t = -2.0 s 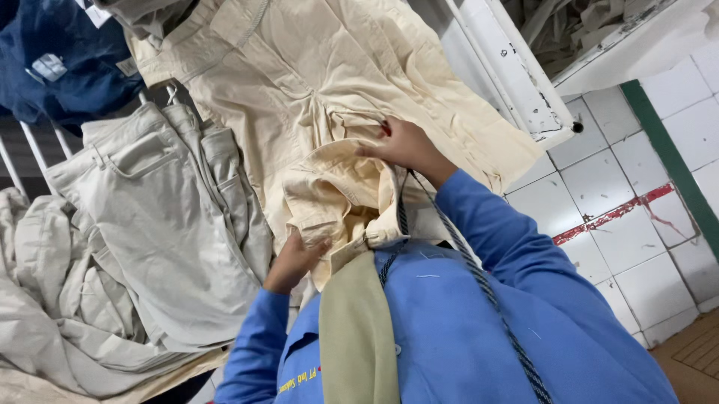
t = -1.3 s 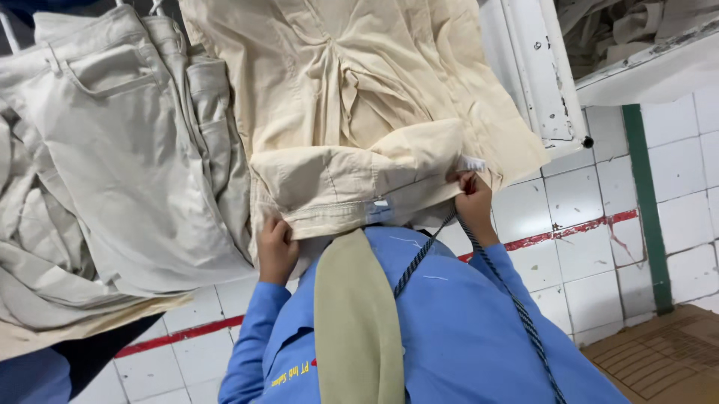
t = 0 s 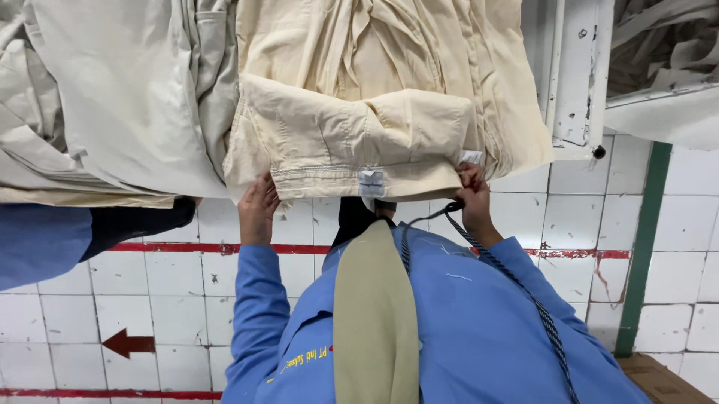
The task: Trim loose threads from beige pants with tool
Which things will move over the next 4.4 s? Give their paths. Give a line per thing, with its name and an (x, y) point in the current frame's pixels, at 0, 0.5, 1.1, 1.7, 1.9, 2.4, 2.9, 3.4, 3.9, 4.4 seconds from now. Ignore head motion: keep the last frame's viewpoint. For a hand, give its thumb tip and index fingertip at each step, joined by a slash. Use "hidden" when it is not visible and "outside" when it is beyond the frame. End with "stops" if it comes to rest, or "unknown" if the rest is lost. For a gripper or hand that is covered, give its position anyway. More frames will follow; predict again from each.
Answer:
beige pants: (354, 146) (297, 306) (217, 296) (137, 99) (105, 78) stops
beige pants: (365, 39) (365, 39) (365, 39) (365, 39) (361, 4) (389, 42) (362, 221) (339, 124) (336, 102) (344, 89)
red thread snips: (465, 180) (621, 273) (380, 102) (261, 18) (333, 84) (501, 238) (465, 196) (435, 160) (392, 130) (365, 125)
left hand: (263, 178)/(269, 172) (88, 309)/(80, 306) (184, 324)/(195, 338) outside outside (346, 83)/(341, 79) (113, 146)/(159, 154) (299, 149)/(287, 134) (334, 54)/(333, 52) (334, 61)/(334, 76)
right hand: (460, 184)/(470, 185) (513, 285)/(572, 273) (204, 320)/(218, 280) (234, 22)/(259, 33) (392, 168)/(393, 181) (485, 215)/(490, 239) (569, 255)/(555, 224) (440, 146)/(432, 150) (385, 129)/(385, 127) (354, 128)/(355, 116)

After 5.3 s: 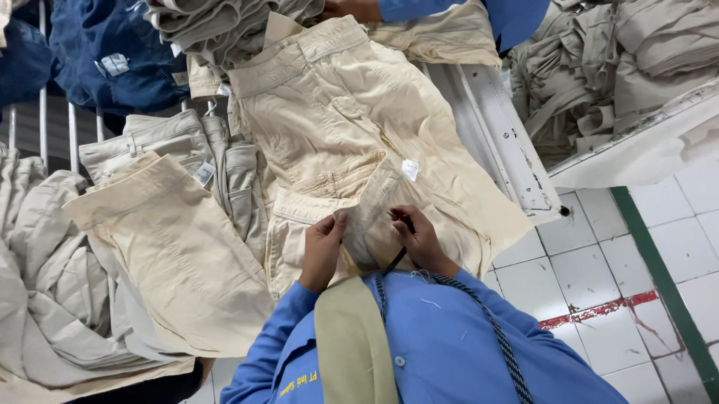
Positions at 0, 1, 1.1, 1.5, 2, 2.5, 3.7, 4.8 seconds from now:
red thread snips: (401, 220) (371, 233) (369, 233) (367, 237) (373, 241) (375, 247) (377, 242) (382, 234)
left hand: (343, 215)/(351, 219) (342, 232)/(351, 231) (341, 232)/(351, 232) (340, 233)/(349, 233) (335, 233)/(342, 233) (334, 235)/(340, 236) (338, 230)/(345, 231) (348, 235)/(357, 240)
right hand: (394, 219)/(392, 207) (364, 242)/(366, 221) (361, 242)/(363, 222) (362, 243)/(364, 227) (362, 250)/(365, 231) (365, 252)/(367, 234) (367, 246)/(370, 230) (359, 233)/(360, 230)

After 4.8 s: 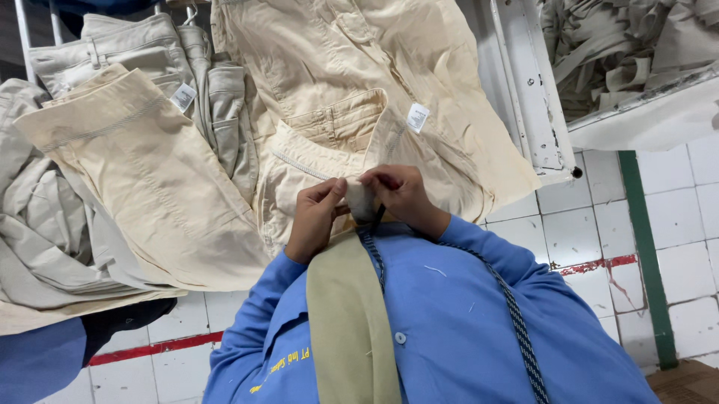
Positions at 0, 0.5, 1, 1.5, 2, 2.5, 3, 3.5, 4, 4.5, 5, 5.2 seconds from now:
beige pants: (343, 168) (340, 169) (344, 172) (345, 172) (344, 171) (346, 169) (366, 174) (362, 174) (344, 179) (350, 177) (353, 176) (345, 179)
red thread snips: (384, 182) (386, 171) (406, 178) (382, 203) (410, 192) (401, 215) (434, 186) (373, 188) (353, 202) (360, 201) (365, 203) (363, 211)
left hand: (346, 180)/(355, 185) (343, 183)/(353, 181) (366, 197)/(365, 193) (374, 206)/(373, 196) (370, 202)/(370, 196) (346, 197)/(341, 202) (350, 171)/(349, 156) (334, 200)/(330, 201) (320, 215)/(315, 211) (330, 215)/(323, 209) (333, 206)/(327, 205) (326, 206)/(322, 206)
right hand: (359, 178)/(360, 175) (365, 175)/(363, 174) (396, 186)/(393, 169) (381, 203)/(383, 194) (388, 205)/(397, 176) (390, 200)/(387, 198) (423, 193)/(428, 187) (360, 198)/(365, 177) (339, 209)/(343, 191) (348, 209)/(350, 195) (345, 216)/(352, 194) (344, 205)/(348, 203)

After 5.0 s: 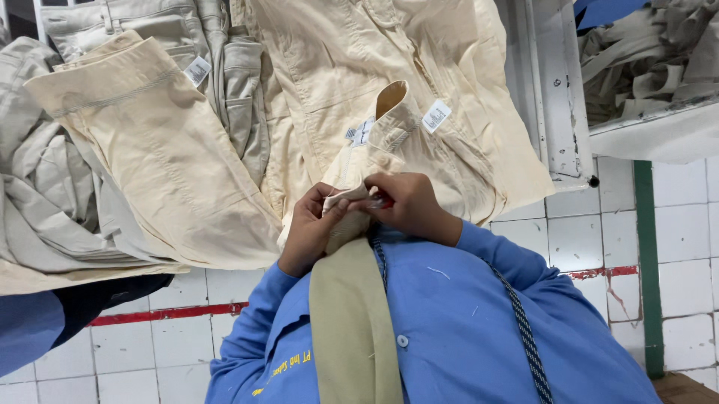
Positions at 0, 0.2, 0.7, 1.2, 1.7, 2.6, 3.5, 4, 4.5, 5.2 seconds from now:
red thread snips: (379, 198) (375, 205) (389, 190) (387, 204) (395, 197) (389, 189) stops
left hand: (345, 198)/(339, 196) (338, 197)/(333, 196) (323, 191)/(322, 192) (337, 186)/(336, 188) (342, 187)/(340, 192) (332, 178)/(340, 183) (341, 175)/(339, 179) (347, 181)/(342, 183) (347, 178)/(343, 182) (317, 165)/(325, 174)
right hand: (357, 209)/(366, 188) (357, 198)/(361, 197) (387, 211)/(366, 167) (375, 212)/(379, 192) (382, 210)/(385, 188) (375, 196)/(378, 163) (383, 201)/(388, 186) (386, 200)/(390, 188) (386, 200)/(391, 186) (382, 197)/(388, 179)

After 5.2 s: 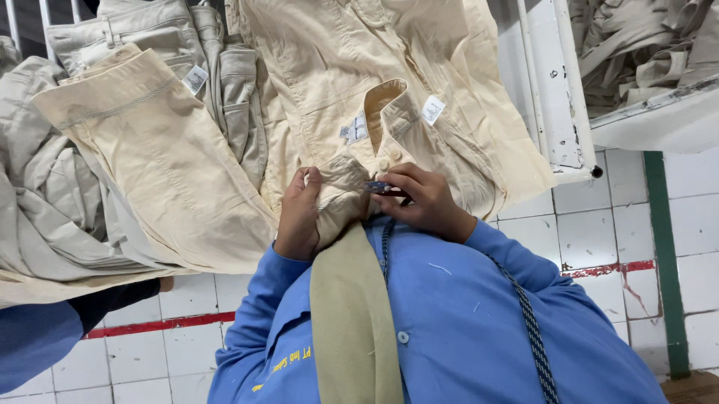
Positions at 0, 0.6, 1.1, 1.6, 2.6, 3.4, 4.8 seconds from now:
red thread snips: (382, 187) (365, 183) (366, 192) (374, 191) (376, 200) (413, 157) (392, 165)
left hand: (310, 166)/(319, 174) (317, 172)/(324, 178) (321, 171)/(325, 178) (325, 171)/(330, 178) (324, 172)/(328, 178) (335, 180)/(333, 182) (361, 193)/(364, 198)
right hand: (372, 193)/(377, 174) (365, 190)/(368, 174) (366, 197)/(367, 187) (369, 197)/(371, 186) (370, 205)/(372, 191) (395, 173)/(387, 171) (371, 172)/(379, 182)

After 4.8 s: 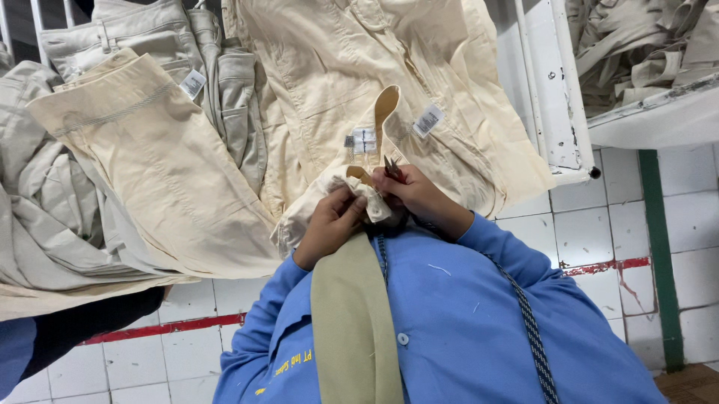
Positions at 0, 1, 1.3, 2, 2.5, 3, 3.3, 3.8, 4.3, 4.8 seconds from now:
red thread snips: (393, 171) (384, 192) (384, 191) (386, 188) (398, 160) (389, 192) (388, 193) (386, 167) (395, 201) (394, 202)
left hand: (362, 198)/(365, 203) (355, 191)/(358, 196) (354, 192)/(358, 197) (358, 202)/(359, 198) (347, 199)/(353, 194) (343, 198)/(349, 190) (344, 200)/(350, 195) (351, 205)/(355, 201) (340, 192)/(344, 181) (341, 193)/(345, 182)
right hand: (372, 177)/(380, 188) (373, 196)/(377, 181) (377, 194)/(379, 181) (367, 197)/(369, 184) (399, 169)/(386, 151) (375, 194)/(380, 183) (377, 193)/(381, 184) (377, 172)/(379, 177) (381, 212)/(387, 189) (380, 209)/(387, 195)

